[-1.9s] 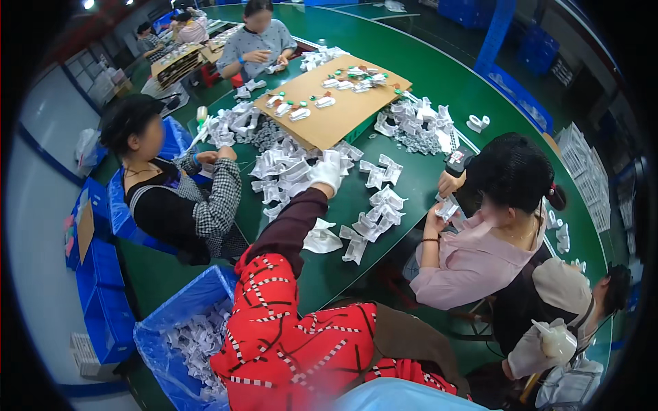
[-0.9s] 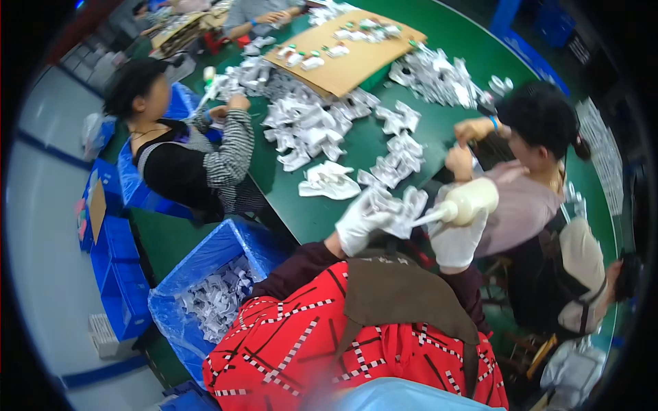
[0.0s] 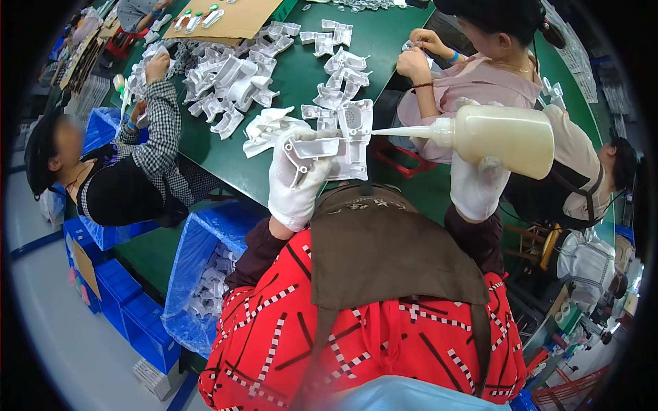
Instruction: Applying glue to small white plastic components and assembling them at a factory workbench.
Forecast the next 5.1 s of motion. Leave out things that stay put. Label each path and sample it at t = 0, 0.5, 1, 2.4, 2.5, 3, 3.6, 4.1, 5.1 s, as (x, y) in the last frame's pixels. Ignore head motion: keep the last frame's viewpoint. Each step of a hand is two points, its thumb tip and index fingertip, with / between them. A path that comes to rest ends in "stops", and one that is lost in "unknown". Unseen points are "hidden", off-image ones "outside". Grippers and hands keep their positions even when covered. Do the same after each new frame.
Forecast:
glue squeeze bottle: (493, 138) (495, 134) (497, 130) (479, 146) (476, 145) (474, 159) (464, 160) (454, 157) (449, 144)
white plastic shell part: (339, 145) (343, 142) (345, 136) (346, 142) (348, 143) (332, 131) (333, 132) (353, 140) (358, 149)
left hand: (328, 158)/(313, 137) (332, 156)/(318, 133) (334, 152)/(319, 128) (339, 157)/(327, 130) (339, 158)/(328, 132) (326, 147)/(313, 125) (328, 147)/(313, 126) (347, 154)/(336, 129) (351, 159)/(344, 134)
right hand: (494, 160)/(499, 115) (491, 158)/(499, 111) (495, 150)/(498, 108) (456, 165)/(483, 120) (453, 166)/(481, 119) (457, 183)/(480, 126) (438, 192)/(462, 127) (457, 173)/(443, 124) (427, 173)/(428, 125)

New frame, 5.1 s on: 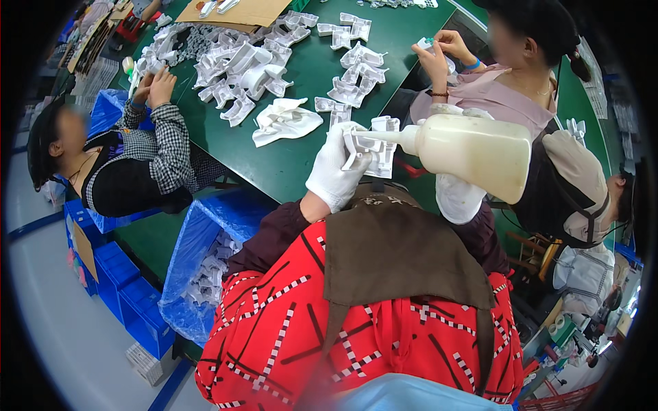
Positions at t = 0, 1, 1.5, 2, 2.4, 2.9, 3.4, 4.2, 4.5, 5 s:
glue squeeze bottle: (468, 151) (532, 153) (540, 164) (540, 170) (546, 185) (537, 173) (526, 160) (522, 162) (521, 170) (516, 169)
white plastic shell part: (374, 147) (325, 142) (325, 142) (325, 142) (325, 142) (325, 142) hidden hidden hidden hidden
white plastic shell part: hidden hidden hidden (234, 73) (338, 191) (368, 177) (386, 150) (386, 161) (384, 158) (378, 147)
left hand: (366, 156)/(360, 131) (306, 145)/(303, 134) (291, 93)/(280, 84) (246, 65)/(247, 62) (339, 148)/(340, 164) (374, 169)/(373, 159) (358, 115)/(404, 125) (363, 125)/(407, 139) (364, 125)/(400, 135) (358, 116)/(395, 126)
right hand: (443, 178)/(448, 130) (542, 174)/(530, 133) (549, 185)/(538, 143) (550, 193)/(539, 149) (554, 208)/(548, 162) unknown

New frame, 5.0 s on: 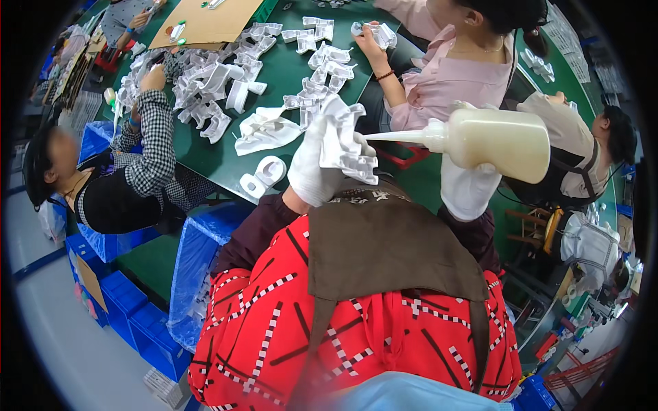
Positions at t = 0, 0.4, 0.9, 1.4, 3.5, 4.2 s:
glue squeeze bottle: (491, 142) (478, 153) (476, 154) (461, 154) (533, 156) (534, 164)
white plastic shell part: (344, 144) (333, 138) (337, 140) (343, 144) (286, 72) (286, 72)
white plastic shell part: (243, 92) (243, 92) (243, 92) (243, 92) (243, 92) (230, 83)
left hand: (320, 116)/(361, 120) (292, 115)/(340, 114) (302, 117)/(346, 116) (307, 120)/(348, 118) (276, 87)/(271, 86) (239, 100)/(229, 93)
right hand: (483, 170)/(489, 114) (458, 182)/(477, 124) (461, 183)/(476, 124) (442, 179)/(446, 126) (543, 173)/(531, 137) (544, 188)/(536, 142)

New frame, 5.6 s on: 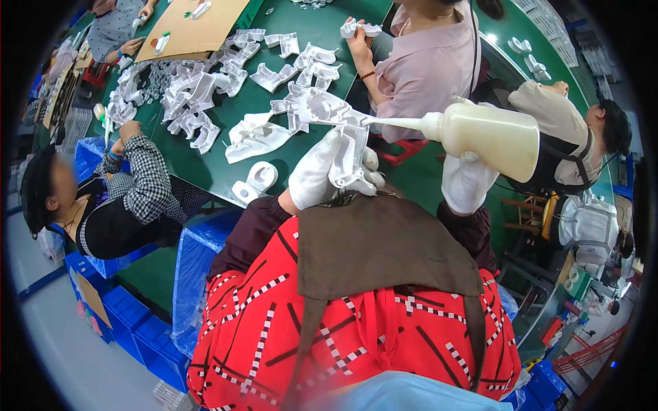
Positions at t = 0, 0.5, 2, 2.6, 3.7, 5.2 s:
glue squeeze bottle: (485, 138) (484, 134) (470, 148) (495, 134) (541, 144) (585, 242)
white plastic shell part: (342, 132) (350, 136) (314, 118) (248, 106) stops
white plastic shell part: hidden hidden hidden hidden (203, 86) (284, 113)
left hand: (330, 130)/(367, 137) (343, 139)/(368, 148) (305, 116)/(337, 126) (245, 110)/(273, 104) (210, 84)/(202, 87) (281, 121)/(276, 88)
right hand: (470, 155)/(479, 113) (471, 159)/(480, 103) (462, 177)/(467, 116) (510, 163)/(486, 105) (556, 164)/(539, 125) (587, 255)/(593, 229)

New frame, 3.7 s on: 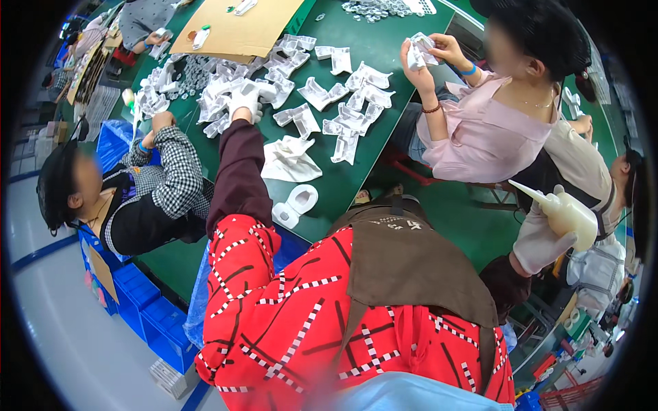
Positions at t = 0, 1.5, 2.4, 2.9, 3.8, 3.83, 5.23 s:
glue squeeze bottle: (568, 218) (584, 303) (562, 215) (556, 212) (515, 206) (515, 206) (516, 218)
white plastic shell part: (245, 90) (337, 148) (372, 167) (391, 187) (391, 201) (391, 201) (376, 181)
left hand: (253, 89)/(244, 90) (338, 162)/(334, 122) (362, 175)/(360, 143) (372, 180)/(388, 165) (388, 193)/(399, 168) (388, 192)/(398, 167) (365, 175)/(376, 154)
right hand: (575, 241)/(570, 197) (584, 314)/(594, 293) (571, 249)/(566, 186) (566, 245)/(559, 182) (502, 225)/(510, 183) (502, 225)/(510, 183) (498, 244)/(517, 184)

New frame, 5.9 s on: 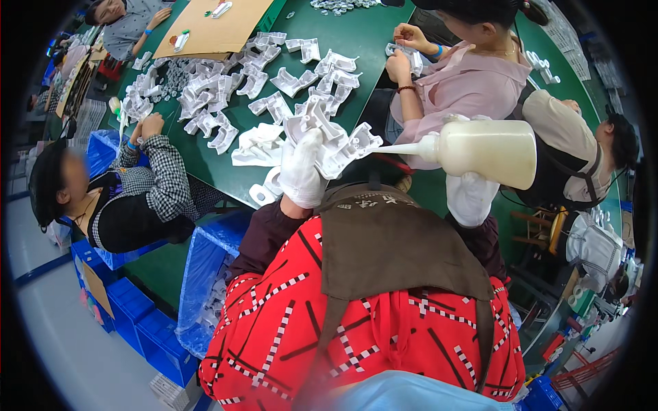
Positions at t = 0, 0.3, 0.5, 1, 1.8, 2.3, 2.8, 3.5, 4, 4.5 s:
glue squeeze bottle: (481, 151) (471, 148) (481, 152) (471, 141) (549, 159) (562, 159) (574, 170) (574, 182) (578, 170) (581, 188)
white plastic shell part: (332, 144) (333, 143) (333, 141) (328, 135) (295, 148) (297, 141) stops
white plastic shell part: (222, 136) (222, 136) (222, 136) (222, 136) (222, 136) (222, 136) (226, 131) (227, 135) (220, 127) (424, 181)
left hand: (317, 134)/(323, 116) (317, 133)/(323, 116) (319, 131)/(323, 116) (311, 128)/(313, 119) (290, 141)/(285, 136) (272, 134)/(268, 130) (223, 136)/(217, 147) (223, 142)/(225, 141) (231, 142)/(231, 127) (399, 171)/(398, 166)
right hand: (465, 175)/(480, 124) (456, 174)/(474, 122) (466, 180)/(478, 125) (473, 169)/(457, 119) (560, 176)/(545, 136) (573, 179)/(559, 138) (583, 191)/(568, 146) (582, 195)/(571, 162) (584, 185)/(576, 153) (588, 199)/(582, 169)

